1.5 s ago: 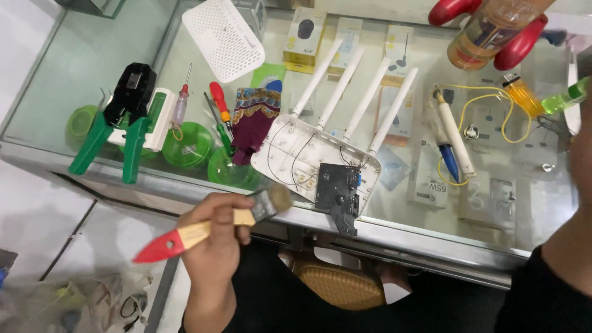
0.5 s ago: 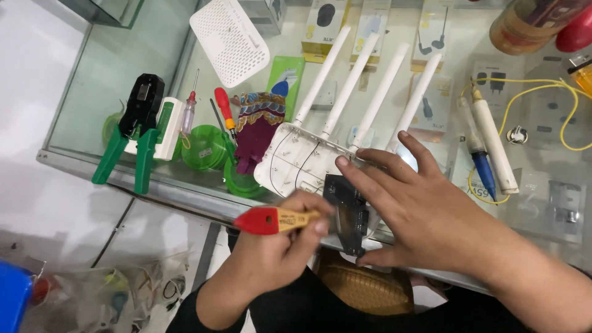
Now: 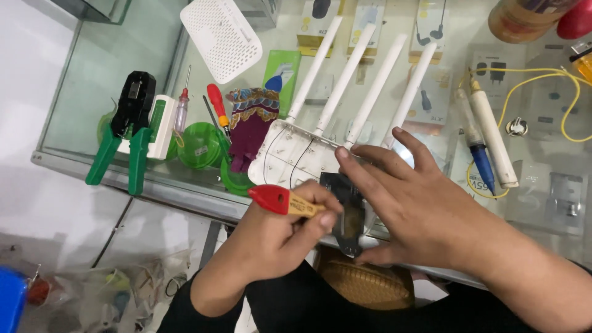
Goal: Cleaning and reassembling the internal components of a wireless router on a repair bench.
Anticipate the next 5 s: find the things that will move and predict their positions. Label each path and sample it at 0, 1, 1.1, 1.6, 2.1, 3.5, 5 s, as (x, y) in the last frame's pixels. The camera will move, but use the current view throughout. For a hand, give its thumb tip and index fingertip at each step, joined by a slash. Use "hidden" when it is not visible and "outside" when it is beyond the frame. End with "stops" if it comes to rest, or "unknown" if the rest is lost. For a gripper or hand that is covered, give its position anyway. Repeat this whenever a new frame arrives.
paintbrush with red-tipped wooden handle: (303, 207) (307, 208) (301, 180) (285, 193) (289, 183) (296, 227) (314, 177)
left hand: (328, 215)/(335, 215) (332, 215)/(338, 213) (327, 190)/(333, 185) (314, 193)/(314, 187) (313, 184)/(311, 180) (316, 229)/(316, 226) (336, 192)/(344, 187)
right hand: (360, 265)/(341, 152) (358, 267)/(346, 150) (359, 266)/(350, 148) (356, 268)/(354, 141) (358, 269)/(362, 140) (351, 267)/(342, 174) (352, 267)/(353, 154)

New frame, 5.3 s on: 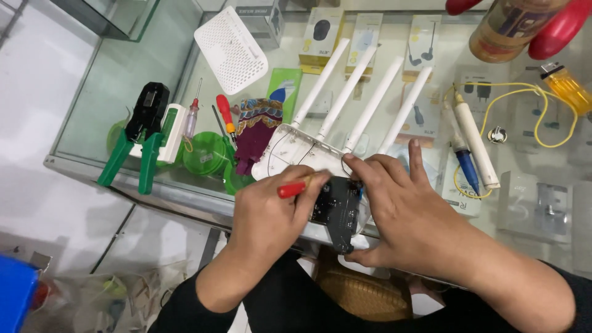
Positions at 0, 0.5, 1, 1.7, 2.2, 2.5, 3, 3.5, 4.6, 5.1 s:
paintbrush with red-tipped wooden handle: (303, 186) (290, 183) (291, 178) (287, 196) (293, 211) (318, 207) (331, 190) (323, 180) (305, 209) (303, 234)
left hand: (324, 178)/(322, 175) (314, 184)/(316, 188) (313, 181)/(311, 188) (308, 193)/(313, 197) (318, 209)/(322, 211) (345, 212)/(345, 211) (348, 188)/(349, 187) (339, 183)/(334, 186) (321, 212)/(324, 213) (317, 226)/(320, 226)

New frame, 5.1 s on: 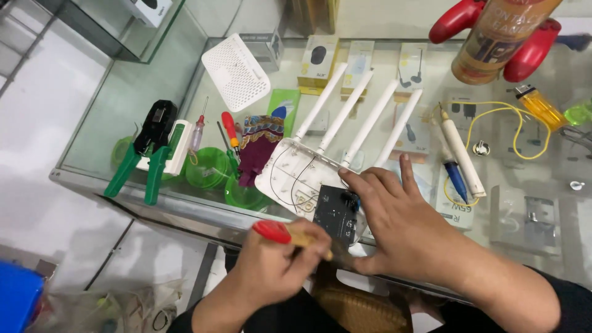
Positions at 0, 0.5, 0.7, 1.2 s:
paintbrush with red-tipped wooden handle: (302, 240) (230, 195) (232, 191) (229, 196)
black router circuit board: (337, 216) (334, 213) (334, 216) (339, 197)
left hand: (316, 232)/(318, 234) (243, 188)/(260, 186) (225, 187)/(247, 173) (227, 192)/(247, 182)
right hand: (346, 269)/(345, 170) (343, 267)/(344, 168) (343, 270)/(342, 170) (357, 203)/(351, 180)

